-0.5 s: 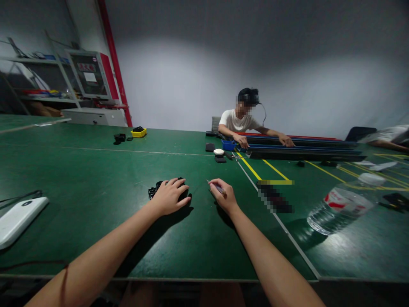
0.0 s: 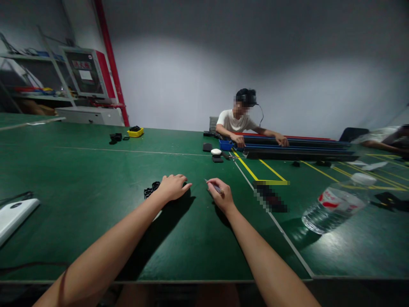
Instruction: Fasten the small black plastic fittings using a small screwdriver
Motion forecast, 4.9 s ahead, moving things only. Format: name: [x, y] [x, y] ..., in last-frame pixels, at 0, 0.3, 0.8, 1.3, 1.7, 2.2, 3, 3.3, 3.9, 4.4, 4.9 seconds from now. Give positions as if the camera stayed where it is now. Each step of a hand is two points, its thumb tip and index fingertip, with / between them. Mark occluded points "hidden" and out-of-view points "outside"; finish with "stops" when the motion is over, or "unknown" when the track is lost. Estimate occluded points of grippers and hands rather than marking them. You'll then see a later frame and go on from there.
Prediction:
small silver screwdriver: [215, 188] [216, 186] [218, 187] [218, 186] [222, 187] [232, 182] [225, 190] [224, 191] [226, 188] [225, 188] [212, 191]
small black plastic fitting: hidden [185, 184] [188, 192] [192, 201] [193, 207] [193, 209] [195, 212] [196, 212] stops
left hand: [192, 184]/[187, 183] [190, 186]/[186, 185] [187, 181]/[195, 182] [193, 206]/[199, 191] [197, 215]/[201, 195] [193, 213]/[201, 200] [196, 217]/[204, 201] [197, 218]/[204, 202] [199, 209]/[203, 198] [195, 202]/[199, 197] [197, 203]/[201, 198]
right hand: [209, 184]/[207, 185] [210, 183]/[207, 184] [211, 183]/[209, 184] [211, 184]/[209, 184] [214, 182]/[212, 183] [224, 175]/[222, 175] [220, 199]/[221, 195] [220, 198]/[220, 195] [221, 194]/[222, 191] [220, 194]/[221, 192] [199, 198]/[209, 193]

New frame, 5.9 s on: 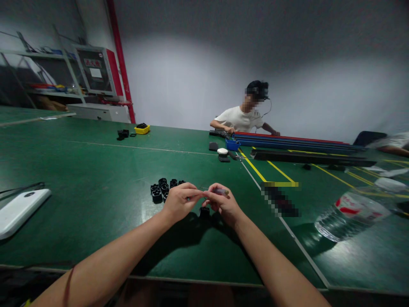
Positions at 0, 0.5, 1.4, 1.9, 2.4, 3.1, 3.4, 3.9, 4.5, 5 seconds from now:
left hand: [202, 195]/[205, 195] [194, 181]/[194, 183] [197, 183]/[196, 183] [197, 182]/[197, 180] [194, 181]/[196, 177] [194, 181]/[195, 175] [194, 183]/[197, 178] [195, 182]/[196, 175] [195, 185]/[199, 180] [206, 203]/[202, 198]
right hand: [204, 192]/[210, 193] [224, 176]/[211, 184] [212, 193]/[208, 189] [209, 192]/[205, 189] [204, 196]/[200, 191] [204, 196]/[201, 191] [206, 195]/[203, 191] [205, 196]/[203, 191] [205, 195]/[205, 192] [211, 188]/[210, 187]

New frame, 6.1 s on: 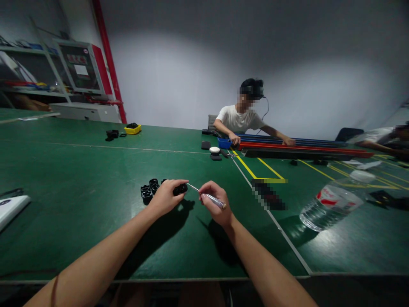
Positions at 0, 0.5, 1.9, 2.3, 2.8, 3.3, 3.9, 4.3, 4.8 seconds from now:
small silver screwdriver: [208, 196] [204, 199] [206, 199] [206, 200] [206, 200] [205, 200] [205, 202] [205, 200] [217, 192]
small black plastic fitting: [181, 189] [181, 191] [186, 193] [186, 194] [186, 194] [187, 194] [186, 195] [187, 195] [182, 193]
left hand: [185, 193]/[189, 183] [186, 195]/[192, 183] [189, 198]/[194, 187] [188, 199]/[195, 188] [187, 199]/[194, 188] [189, 199]/[195, 188] [189, 200]/[194, 191] [191, 200]/[195, 191] [188, 196]/[189, 189]
right hand: [201, 196]/[201, 195] [197, 200]/[196, 199] [198, 198]/[198, 201] [197, 200]/[198, 203] [198, 199]/[198, 202] [197, 198]/[197, 201] [197, 199]/[197, 202] [196, 200]/[197, 203] [210, 188]/[210, 191]

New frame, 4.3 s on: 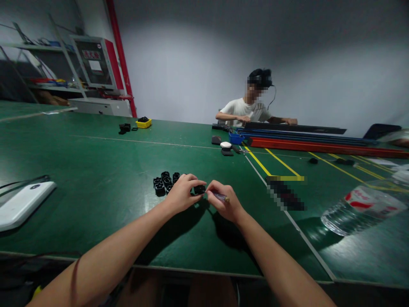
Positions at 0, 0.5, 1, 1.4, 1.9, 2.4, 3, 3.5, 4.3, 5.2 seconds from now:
small silver screwdriver: [217, 195] [231, 187] [231, 186] [231, 184] [231, 184] [236, 181] stops
small black plastic fitting: [199, 189] [194, 186] [192, 191] [192, 192] [190, 188] hidden hidden hidden hidden hidden
small black plastic fitting: hidden hidden hidden hidden hidden hidden hidden [192, 181] [195, 181] [209, 210]
left hand: [202, 195]/[206, 186] [199, 190]/[200, 183] [195, 194]/[196, 188] [197, 193]/[196, 189] [191, 191]/[194, 178] [196, 183]/[192, 172] [196, 185]/[190, 184] [197, 185]/[191, 182] [197, 180]/[199, 173] [207, 217]/[224, 195]
right hand: [208, 194]/[209, 197] [223, 183]/[223, 186] [223, 180]/[224, 184] [223, 180]/[224, 184] [224, 179]/[225, 183] [230, 177]/[230, 179] [233, 176]/[233, 177] stops

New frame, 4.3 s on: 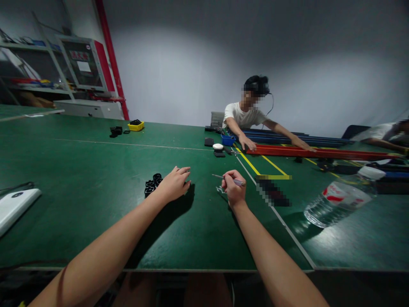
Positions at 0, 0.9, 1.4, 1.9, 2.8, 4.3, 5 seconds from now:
small silver screwdriver: [230, 179] [229, 180] [229, 181] [227, 182] [222, 182] [214, 184] [212, 182]
small black plastic fitting: [188, 182] [202, 210] stops
left hand: [190, 181]/[192, 175] [200, 217]/[216, 195] [203, 222]/[217, 200] [207, 205]/[210, 188] [200, 194]/[204, 185] [201, 190]/[201, 193] [190, 174]/[189, 176]

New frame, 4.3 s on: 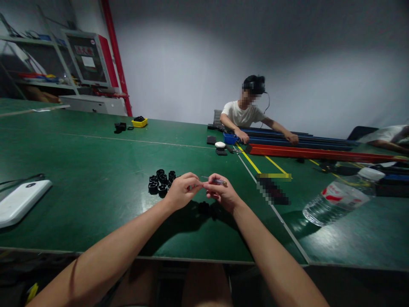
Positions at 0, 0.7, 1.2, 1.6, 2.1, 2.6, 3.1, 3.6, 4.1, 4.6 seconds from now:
left hand: [202, 186]/[203, 189] [193, 171]/[191, 173] [194, 171]/[192, 174] [194, 172]/[193, 173] [194, 172]/[196, 172] [193, 170]/[193, 169] [193, 172]/[194, 170] [195, 172]/[195, 169] [192, 174]/[196, 170] [197, 176]/[199, 176]
right hand: [204, 186]/[211, 183] [220, 169]/[208, 178] [210, 179]/[206, 178] [208, 180]/[204, 179] [208, 178]/[204, 178] [208, 181]/[202, 176] [208, 179]/[203, 177] [207, 180]/[204, 178] [206, 181]/[203, 178] [211, 175]/[208, 175]

